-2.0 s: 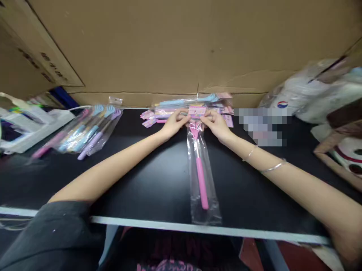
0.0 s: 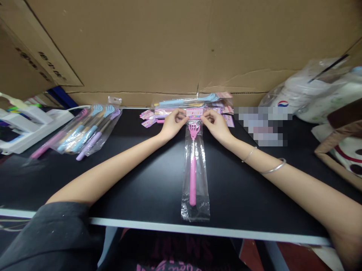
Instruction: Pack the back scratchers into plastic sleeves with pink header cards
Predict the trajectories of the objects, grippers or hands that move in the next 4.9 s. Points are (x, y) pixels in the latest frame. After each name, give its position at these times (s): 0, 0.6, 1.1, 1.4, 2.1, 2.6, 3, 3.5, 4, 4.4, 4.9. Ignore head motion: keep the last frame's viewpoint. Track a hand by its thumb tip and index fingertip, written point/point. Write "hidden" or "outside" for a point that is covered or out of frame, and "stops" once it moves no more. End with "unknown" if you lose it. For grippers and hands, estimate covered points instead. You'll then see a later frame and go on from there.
right hand: (199, 117)/(203, 119) (200, 119)/(203, 122) (200, 119)/(203, 123) (200, 120)/(203, 123) (201, 120)/(204, 124) (201, 121)/(204, 126) (201, 121)/(204, 126) (203, 121)/(205, 125) (203, 121)/(206, 126) (202, 122)/(204, 125) (200, 121)/(204, 124)

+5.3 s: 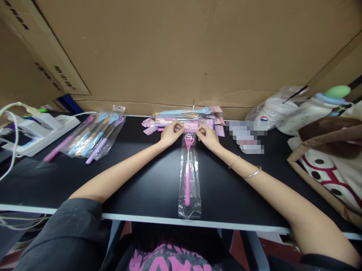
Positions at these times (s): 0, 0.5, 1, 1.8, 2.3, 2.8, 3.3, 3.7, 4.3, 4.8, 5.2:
pink back scratcher in sleeve with header card: (188, 165) (188, 166) (189, 166) (188, 166) (192, 161) (200, 160) (199, 153) (182, 136) (188, 104) (192, 107) (192, 108)
left hand: (184, 129)/(182, 128) (184, 129)/(182, 128) (184, 129)/(182, 129) (185, 129)/(183, 128) (195, 139)/(188, 147) (202, 151)/(196, 150) (204, 146)/(200, 138) (187, 134)/(188, 127) (180, 108)/(181, 103) (184, 107)/(185, 104) (186, 109)/(186, 105)
right hand: (195, 131)/(198, 133) (195, 130)/(198, 133) (195, 131)/(198, 134) (195, 127)/(199, 132) (201, 121)/(203, 127) (205, 119)/(206, 125) (211, 116)/(212, 123) (215, 111)/(216, 119) (218, 109)/(222, 115) (216, 115)/(220, 120) unknown

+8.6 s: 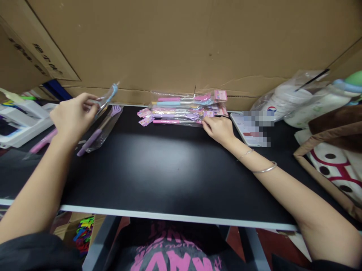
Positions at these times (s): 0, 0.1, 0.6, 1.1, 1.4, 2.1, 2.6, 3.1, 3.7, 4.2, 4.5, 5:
blue back scratcher in clear sleeve: (100, 108) (109, 110) (166, 144) (175, 153) (170, 152) (177, 165) (190, 165) (188, 165) (188, 166) (192, 164) (196, 164) (192, 166)
left hand: (100, 104)/(96, 100) (110, 105)/(109, 101) (167, 142)/(169, 141) (185, 149)/(187, 146) (176, 147)/(182, 143) (182, 152)/(186, 149) (175, 125)/(178, 121) (178, 118)/(177, 116) (177, 130)/(174, 126) (185, 149)/(185, 136) (188, 150)/(190, 133) (187, 151)/(191, 135)
right hand: (203, 122)/(204, 124) (204, 122)/(205, 123) (204, 122)/(205, 124) (204, 122)/(205, 124) (203, 120)/(205, 123) (194, 137)/(191, 137) (194, 139)/(191, 136) (193, 140)/(190, 137) (193, 139)/(191, 137) (194, 140)/(192, 136) (192, 142)/(189, 138) (198, 137)/(196, 138)

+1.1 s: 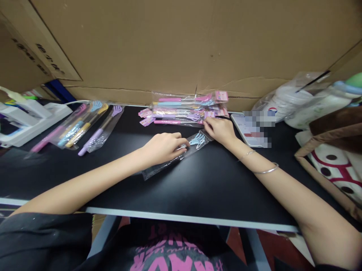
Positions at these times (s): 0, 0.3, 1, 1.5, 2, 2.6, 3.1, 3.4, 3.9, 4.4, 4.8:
blue back scratcher in clear sleeve: (176, 153) (171, 152) (178, 165) (190, 165) (189, 166) (189, 166) (193, 164) (197, 164) (193, 166) (194, 174) (194, 173)
left hand: (186, 149)/(188, 146) (177, 147)/(182, 143) (183, 152)/(187, 149) (176, 125)/(179, 122) (179, 119)/(178, 116) (178, 130)/(175, 127) (186, 149)/(186, 136) (189, 150)/(191, 133) (188, 151)/(192, 135) (189, 153)/(196, 143) (155, 124)/(155, 120)
right hand: (205, 123)/(206, 124) (204, 120)/(206, 123) (196, 138)/(192, 137) (195, 139)/(192, 137) (194, 140)/(191, 138) (194, 140)/(192, 137) (194, 140)/(193, 136) (192, 142)/(190, 139) (199, 137)/(197, 139) (196, 137)/(193, 137) (196, 137)/(194, 138)

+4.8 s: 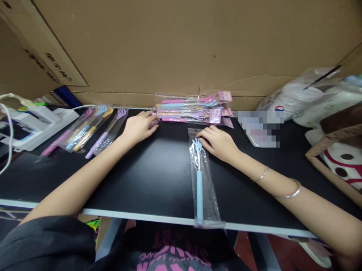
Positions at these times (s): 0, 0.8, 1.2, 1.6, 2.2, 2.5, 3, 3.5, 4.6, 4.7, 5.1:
pink header card with white back: (149, 115) (150, 115) (163, 112) (199, 124) (212, 118) (212, 118) (212, 118) (205, 120) (199, 118) stops
left hand: (159, 126)/(158, 122) (148, 124)/(149, 123) (158, 113)/(157, 111) (201, 129)/(194, 127) (193, 134)/(193, 129) (190, 135)/(192, 130) (190, 124)/(191, 125) (196, 119)/(195, 121) (195, 120)/(197, 121) (195, 121)/(198, 122) (196, 127)/(198, 122)
right hand: (200, 138)/(198, 139) (200, 139)/(197, 139) (202, 138)/(199, 137) (199, 138)/(200, 135) (211, 121)/(211, 130) (210, 121)/(212, 130) (211, 120)/(211, 130) (206, 125)/(205, 129) (200, 123)/(199, 127) stops

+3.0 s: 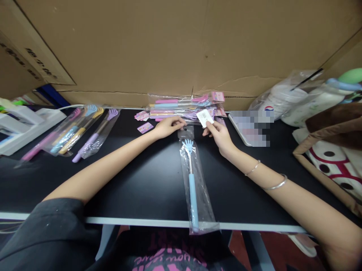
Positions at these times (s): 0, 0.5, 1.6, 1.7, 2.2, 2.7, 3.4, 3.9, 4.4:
pink header card with white back: (205, 117) (198, 120) (192, 118) (191, 117) (193, 118) (193, 118) (195, 117) (194, 119) (192, 120)
left hand: (184, 124)/(185, 125) (189, 119)/(189, 120) (189, 120)/(191, 121) (189, 121)/(192, 121) (190, 127)/(192, 122) (186, 131)/(192, 122) (187, 127)/(189, 122) (186, 123)/(188, 121) (185, 122)/(188, 121)
right hand: (205, 120)/(205, 130) (199, 125)/(199, 129) (193, 123)/(193, 127) (192, 122)/(193, 126) (194, 123)/(194, 127) (194, 123)/(194, 127) (197, 120)/(193, 122) (195, 122)/(193, 123) (195, 124)/(192, 125)

